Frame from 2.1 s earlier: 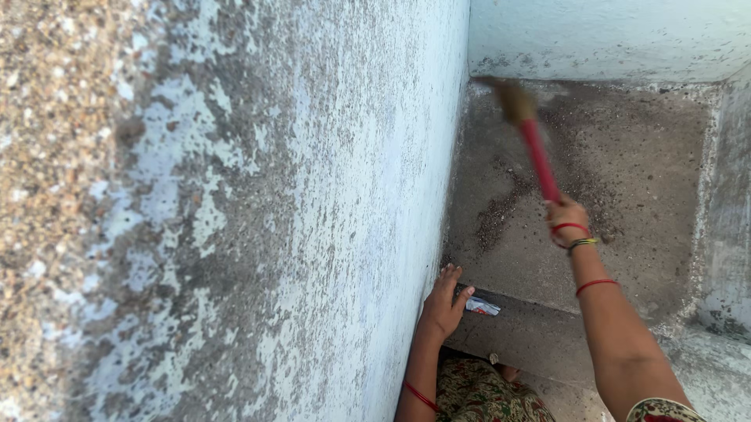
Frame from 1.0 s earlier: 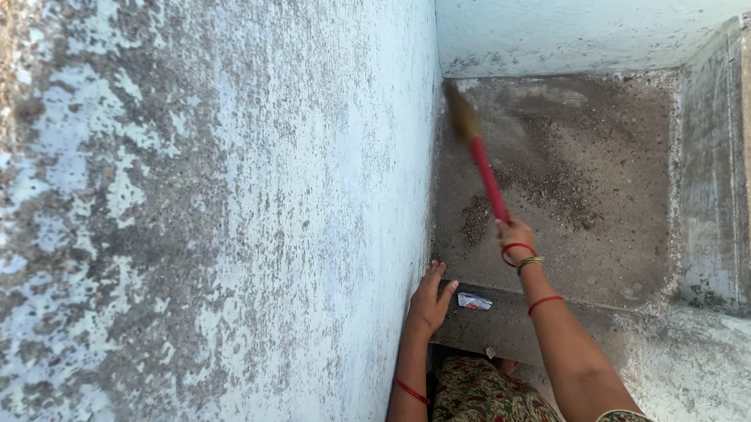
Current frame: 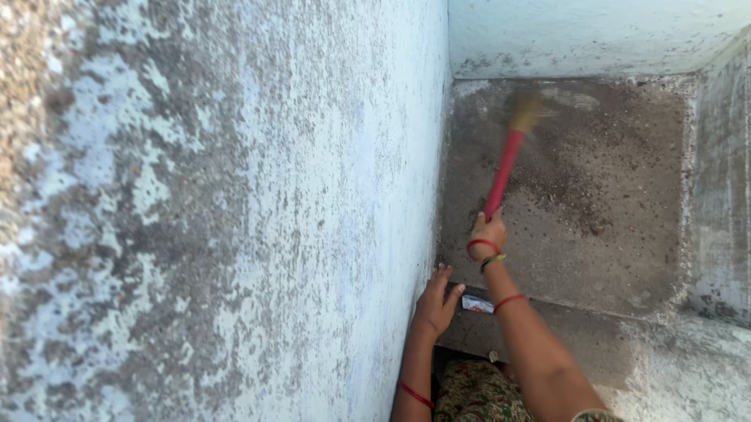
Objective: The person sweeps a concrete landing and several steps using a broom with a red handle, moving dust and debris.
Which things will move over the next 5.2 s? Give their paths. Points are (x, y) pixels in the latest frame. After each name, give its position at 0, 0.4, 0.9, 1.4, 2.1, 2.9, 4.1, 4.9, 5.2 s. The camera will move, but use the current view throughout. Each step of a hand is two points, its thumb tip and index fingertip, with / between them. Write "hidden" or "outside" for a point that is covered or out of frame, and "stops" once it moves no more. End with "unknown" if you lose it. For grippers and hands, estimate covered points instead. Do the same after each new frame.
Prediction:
grass broom with red handle: (508, 158) (538, 150) (546, 176) (503, 172) (468, 206) (470, 162) (544, 133) (565, 183) (596, 309)
right hand: (482, 210)/(494, 206) (513, 198)/(514, 198) (534, 231)/(531, 235) (492, 234)/(496, 234) (468, 285)/(485, 265) (474, 221)/(483, 210) (558, 183)/(559, 185) (559, 235)/(564, 226) (556, 347)/(547, 359)

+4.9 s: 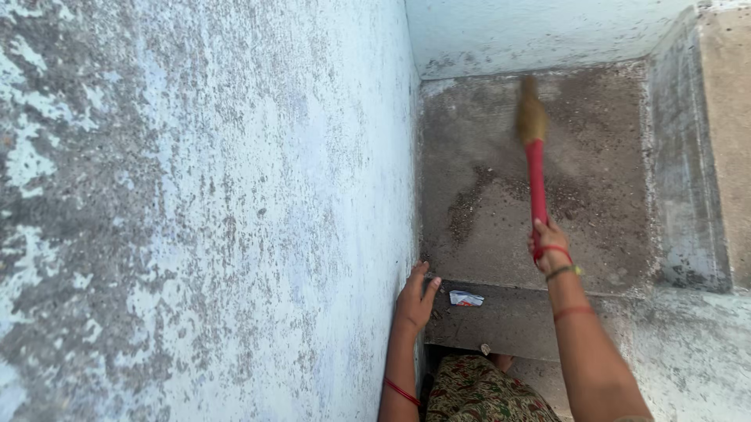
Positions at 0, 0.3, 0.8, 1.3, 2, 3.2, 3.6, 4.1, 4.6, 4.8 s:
grass broom with red handle: (535, 166) (577, 284) (460, 230) (468, 253) (592, 293) (596, 385) (654, 365) (631, 403) (615, 384) (631, 381)
left hand: (437, 279)/(425, 263) (433, 274)/(421, 260) (428, 275)/(417, 259) (428, 275)/(416, 259) (426, 277)/(414, 260) (434, 273)/(417, 252) (462, 312)/(442, 271) (463, 330)/(438, 290) (469, 339)/(446, 298) (468, 340)/(446, 300)
right hand: (536, 217)/(540, 208) (542, 326)/(536, 339) (470, 298)/(477, 285) (476, 334)/(489, 315) (603, 412)/(625, 392) outside outside outside outside outside

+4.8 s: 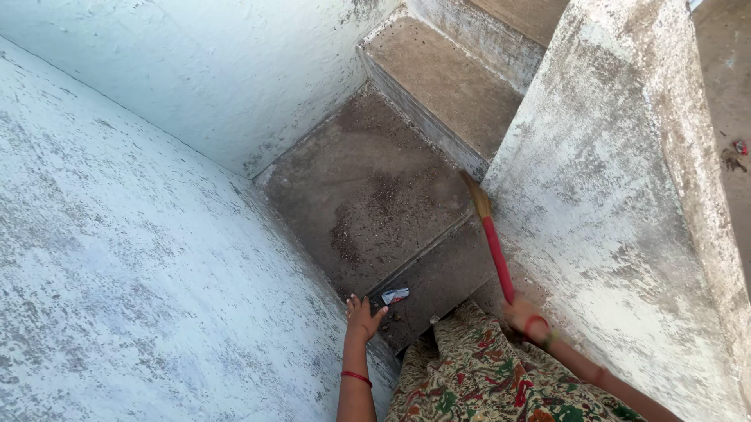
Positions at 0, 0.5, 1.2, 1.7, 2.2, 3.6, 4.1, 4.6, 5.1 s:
grass broom with red handle: (493, 241) (468, 246) (476, 256) (491, 226) (458, 217) (470, 174) (456, 149) (441, 143) (442, 131)
left hand: (390, 305)/(365, 294) (392, 304)/(368, 293) (384, 294)/(355, 276) (389, 297)/(360, 279) (394, 301)/(364, 282) (428, 276)/(392, 266) (427, 271)/(391, 262) (427, 268)/(392, 263) (428, 264)/(391, 259)
right hand: (500, 302)/(507, 294) (506, 301)/(510, 294) (501, 303)/(499, 310) (515, 283)/(521, 267) (490, 262)/(494, 241) (505, 215)/(506, 195) (487, 189)/(493, 174) (472, 185)/(478, 178) (471, 177)/(481, 171)

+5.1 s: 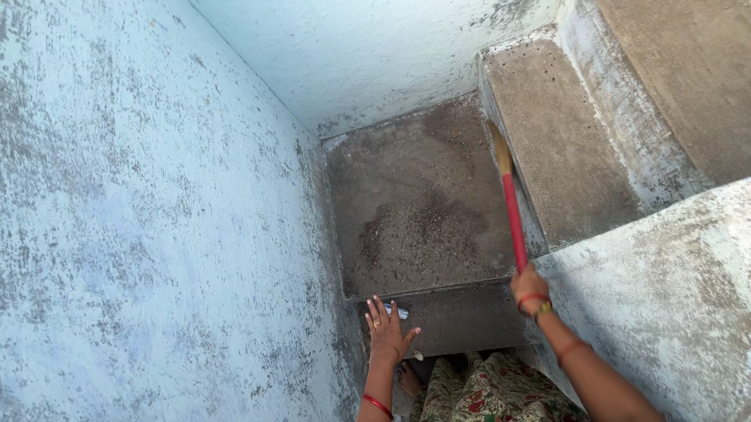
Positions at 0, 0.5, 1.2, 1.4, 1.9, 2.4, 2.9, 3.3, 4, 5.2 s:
grass broom with red handle: (512, 204) (497, 189) (483, 224) (513, 210) (503, 240) (474, 307) (473, 341) (517, 292) (477, 295) (499, 391)
left hand: (420, 329)/(390, 300) (420, 332)/(389, 308) (416, 334)/(385, 313) (416, 337)/(384, 313) (405, 338)/(375, 312) (390, 334)/(361, 305) (377, 327)/(354, 296) (373, 320)/(355, 287) (379, 318)/(361, 283) (398, 299)/(384, 263)
right hand: (513, 267)/(527, 266) (501, 246)/(512, 235) (528, 295)/(530, 267) (532, 273)/(539, 247) (518, 307)/(533, 281) (530, 379)/(520, 346) (518, 414)/(512, 380) (532, 362)/(538, 334) (508, 361)/(512, 337) outside

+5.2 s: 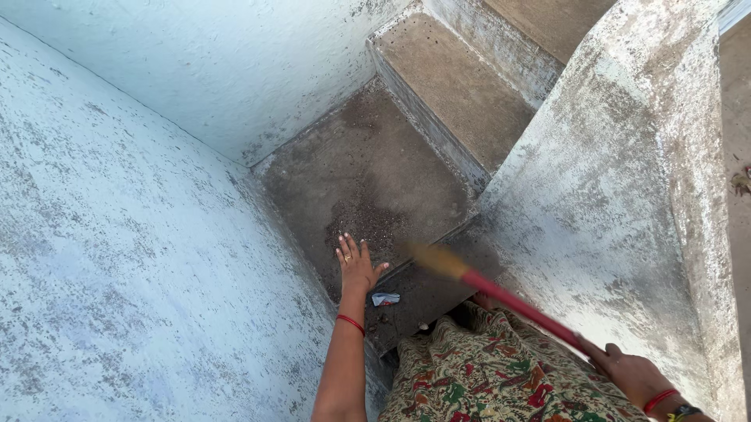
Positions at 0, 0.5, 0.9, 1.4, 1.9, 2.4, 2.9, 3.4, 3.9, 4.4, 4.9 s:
grass broom with red handle: (505, 297) (473, 235) (467, 178) (444, 136) (419, 109) (410, 104) (409, 85) (398, 84) (402, 91) (382, 114) (355, 123)
left hand: (387, 264)/(361, 240) (395, 261)/(367, 239) (400, 264)/(368, 247) (402, 267)/(366, 261) (406, 259)/(370, 257) (413, 240)/(379, 237) (408, 229)/(377, 230) (406, 227)/(376, 231) (404, 224)/(375, 229) stops
right hand: (606, 363)/(568, 330) (525, 298)/(519, 274) (501, 232)/(501, 210) (473, 182)/(472, 160) (447, 150)/(450, 128) (437, 141)/(440, 125) (432, 135)/(435, 118) (421, 133)/(426, 117) (428, 136)/(431, 122) (437, 146)/(427, 128) (410, 140)/(403, 128)

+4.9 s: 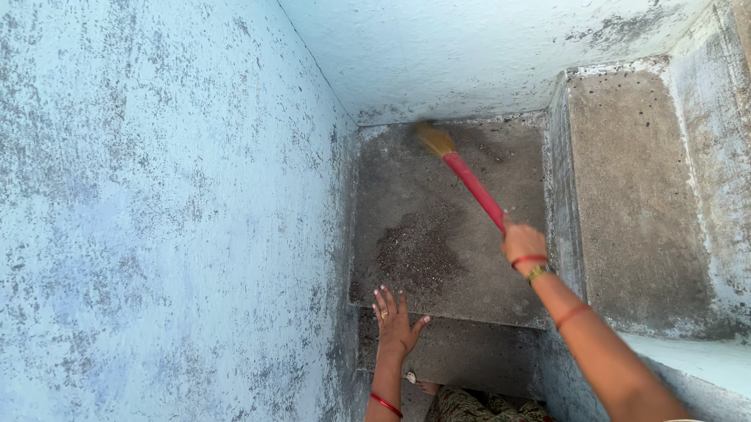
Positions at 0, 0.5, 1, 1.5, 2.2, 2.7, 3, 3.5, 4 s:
grass broom with red handle: (466, 177) (506, 206) (541, 191) (539, 250) (554, 248) (550, 278) (490, 292) (539, 325) outside
left hand: (430, 317)/(400, 293) (424, 322)/(394, 299) (418, 330)/(388, 306) (402, 339)/(373, 312) (382, 351)/(351, 322) (375, 360)/(344, 330) (372, 354)/(347, 322) (360, 350)/(339, 315) (355, 350)/(336, 314)
right hand: (506, 238)/(508, 218) (531, 277)/(538, 249) (546, 253)/(560, 232) (547, 330)/(562, 303) (550, 306)/(565, 284) (549, 344)/(567, 337) (526, 372)/(533, 342) (574, 417)/(583, 404) outside

